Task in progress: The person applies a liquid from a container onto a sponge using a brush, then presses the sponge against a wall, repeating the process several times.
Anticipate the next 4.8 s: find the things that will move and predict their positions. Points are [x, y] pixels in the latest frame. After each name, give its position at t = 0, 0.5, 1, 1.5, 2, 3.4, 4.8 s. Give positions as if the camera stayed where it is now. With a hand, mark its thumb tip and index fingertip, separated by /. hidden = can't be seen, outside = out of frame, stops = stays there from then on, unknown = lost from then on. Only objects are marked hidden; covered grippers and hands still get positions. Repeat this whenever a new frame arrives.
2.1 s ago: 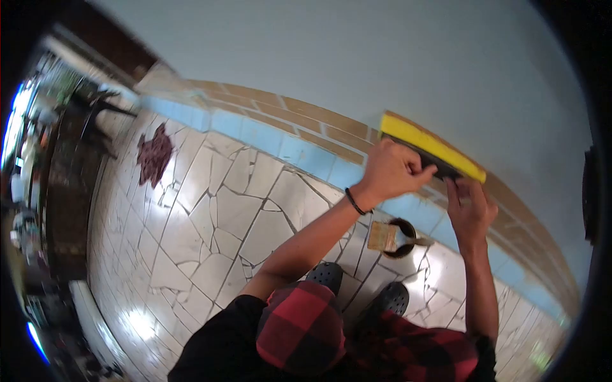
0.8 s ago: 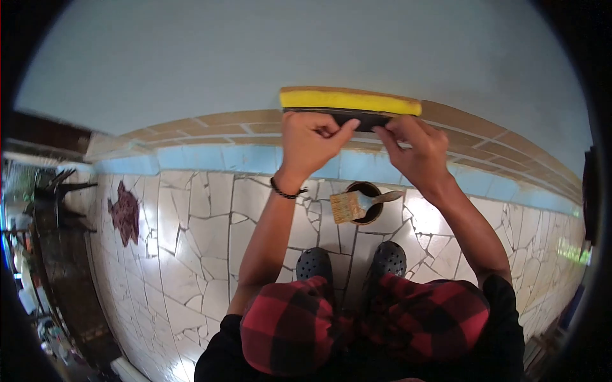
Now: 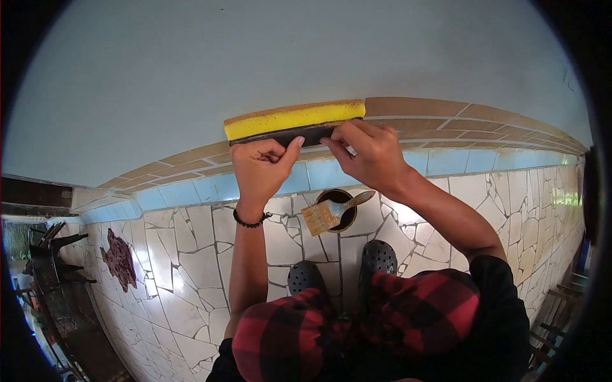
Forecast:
yellow sponge with black backing: [295, 122] [295, 119] [296, 128] [272, 217] [219, 229] [326, 220] [340, 209]
left hand: [299, 141]/[287, 162] [296, 136]/[282, 156] [297, 147]/[289, 164] [267, 252]/[288, 232] [202, 247]/[231, 225] [317, 259]/[334, 222] [329, 243]/[349, 213]
right hand: [332, 141]/[343, 141] [330, 137]/[342, 138] [339, 149]/[337, 151] [326, 236]/[339, 236] [258, 249]/[254, 247] [407, 242]/[402, 236] [402, 233]/[400, 228]

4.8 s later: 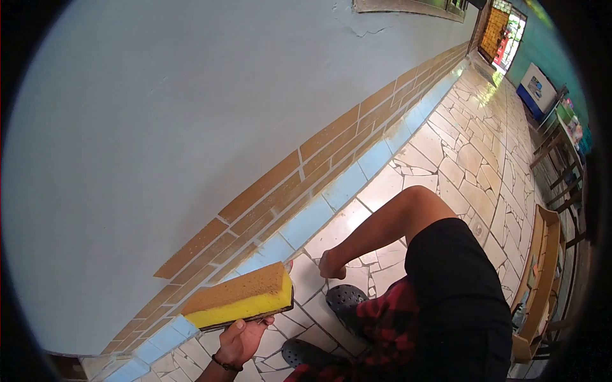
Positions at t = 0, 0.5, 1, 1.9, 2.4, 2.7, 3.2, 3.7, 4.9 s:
right hand: [342, 269]/[339, 267] [345, 277]/[336, 271] [349, 273]/[341, 268] [345, 283]/[339, 277] stops

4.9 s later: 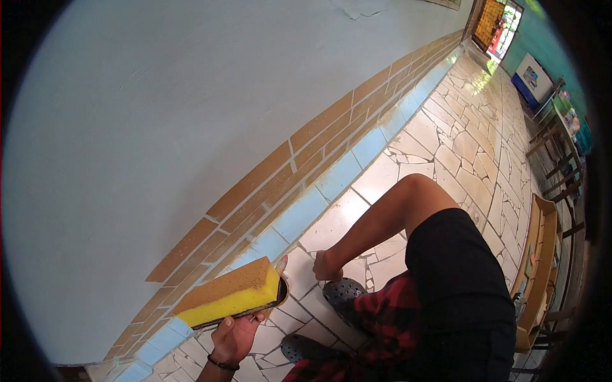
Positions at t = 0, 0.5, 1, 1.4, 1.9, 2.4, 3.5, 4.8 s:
yellow sponge with black backing: [229, 293] [228, 293] [228, 293] [229, 293] [229, 293] [228, 292] [227, 296] [139, 353]
left hand: [227, 319]/[239, 291] [227, 317]/[239, 291] [227, 318]/[237, 290] [226, 318]/[239, 291] [227, 318]/[240, 291] [226, 317]/[239, 292] [226, 320]/[239, 295] [160, 360]/[140, 358]
right hand: [340, 277]/[332, 272] [340, 276]/[332, 272] [339, 276]/[333, 272] [340, 276]/[333, 272] [338, 278]/[331, 273] [338, 277]/[331, 273] [340, 277]/[331, 273] [329, 309]/[321, 311]

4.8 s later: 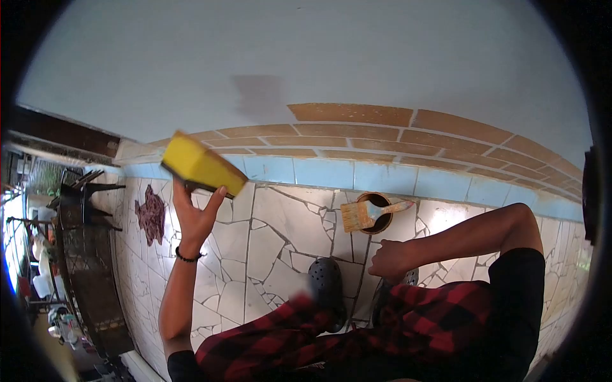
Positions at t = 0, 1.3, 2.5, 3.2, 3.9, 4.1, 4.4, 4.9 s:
yellow sponge with black backing: [204, 165] [236, 132] [239, 133] [223, 133] [190, 147] [190, 150] [188, 144] [192, 139]
left hand: [222, 188]/[200, 171] [234, 151]/[233, 133] [237, 152]/[235, 135] [219, 151]/[208, 132] [189, 163]/[170, 149] [188, 165]/[173, 152] [188, 158]/[176, 146] [193, 155]/[182, 141]

